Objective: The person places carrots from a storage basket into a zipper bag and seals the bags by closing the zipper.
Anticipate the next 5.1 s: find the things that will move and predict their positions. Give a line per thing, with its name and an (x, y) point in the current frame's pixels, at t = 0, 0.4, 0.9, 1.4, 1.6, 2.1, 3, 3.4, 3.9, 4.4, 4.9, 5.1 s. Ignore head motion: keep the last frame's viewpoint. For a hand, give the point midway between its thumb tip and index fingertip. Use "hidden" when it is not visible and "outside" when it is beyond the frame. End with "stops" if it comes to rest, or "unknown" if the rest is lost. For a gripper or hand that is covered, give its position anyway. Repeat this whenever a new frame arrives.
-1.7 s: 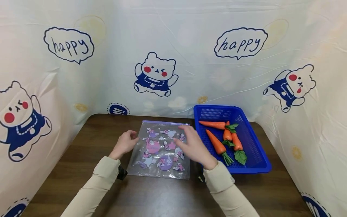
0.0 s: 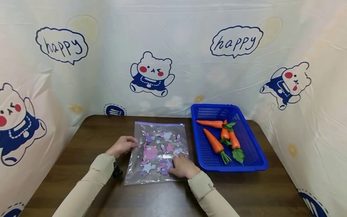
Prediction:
clear zipper bag with purple cartoon print: (159, 151) (158, 151) (151, 150) (145, 148) (142, 146) (134, 155) (148, 163) (156, 163) (157, 164) stops
left hand: (132, 145) (133, 141) (127, 138) (122, 130) (118, 127) (118, 124) (133, 127) (156, 145) (163, 148) (166, 150) stops
right hand: (166, 168) (166, 168) (162, 166) (168, 146) (172, 140) (164, 146) (164, 149) (163, 145) (162, 140) stops

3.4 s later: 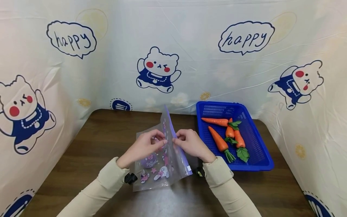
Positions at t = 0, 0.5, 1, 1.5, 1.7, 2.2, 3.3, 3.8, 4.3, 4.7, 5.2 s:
clear zipper bag with purple cartoon print: (161, 158) (161, 159) (161, 161) (162, 161) (162, 161) (163, 161) (160, 152) (161, 152) (165, 157) (167, 159) (165, 152)
left hand: (161, 141) (167, 144) (170, 146) (171, 148) (170, 147) (168, 147) (151, 133) (144, 131) (147, 146) (144, 148) (149, 140)
right hand: (168, 141) (167, 136) (166, 136) (167, 136) (167, 136) (167, 138) (178, 136) (183, 136) (185, 136) (190, 136) (192, 135)

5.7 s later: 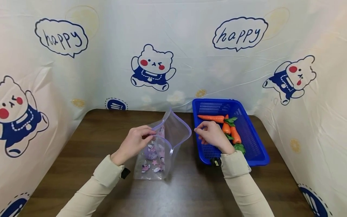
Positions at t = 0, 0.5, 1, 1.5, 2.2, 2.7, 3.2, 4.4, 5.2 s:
right hand: (191, 131) (201, 126) (212, 121) (214, 120) (207, 131) (205, 134) (204, 135) (204, 142) (202, 139)

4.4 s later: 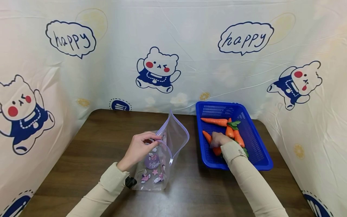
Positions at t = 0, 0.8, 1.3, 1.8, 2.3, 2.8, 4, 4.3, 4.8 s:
clear zipper bag with purple cartoon print: (159, 154) (160, 154) (160, 154) (161, 155) (161, 154) (161, 154) (163, 151) (164, 151) (166, 149)
orange carrot with green stalks: (213, 144) (213, 142) (214, 138) (215, 133) (216, 127) (219, 119) (219, 103) (216, 102) (203, 107)
left hand: (155, 141) (155, 141) (156, 141) (156, 141) (156, 140) (156, 139) (157, 137) (159, 136) (160, 134)
right hand: (207, 145) (205, 142) (206, 135) (206, 130) (209, 124) (212, 116) (212, 100) (209, 100) (195, 105)

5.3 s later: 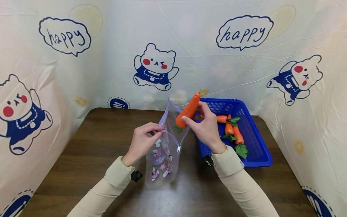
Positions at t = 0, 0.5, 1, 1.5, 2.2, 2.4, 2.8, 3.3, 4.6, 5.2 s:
orange carrot with green stalks: (188, 113) (174, 142) (171, 143) (164, 145) (171, 142) (172, 141) (172, 141) (172, 140) stops
left hand: (158, 131) (160, 130) (159, 127) (157, 126) (145, 125) (144, 123) (143, 120) (142, 121) (139, 123) (139, 124)
right hand: (182, 111) (184, 109) (189, 117) (188, 127) (188, 121) (190, 119) (191, 116) (204, 105) (220, 118) (216, 117)

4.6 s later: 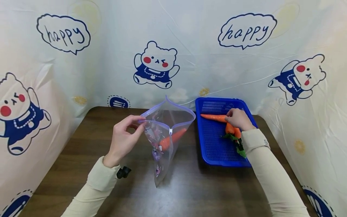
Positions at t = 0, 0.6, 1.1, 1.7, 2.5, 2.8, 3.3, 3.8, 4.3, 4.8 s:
orange carrot with green leaves: (216, 118) (216, 118) (214, 118) (214, 121) (214, 122) (215, 117) (217, 107) (219, 98) (217, 92) (217, 84)
right hand: (221, 117) (217, 116) (216, 119) (216, 122) (215, 123) (215, 120) (212, 111) (211, 101) (208, 96) (205, 88)

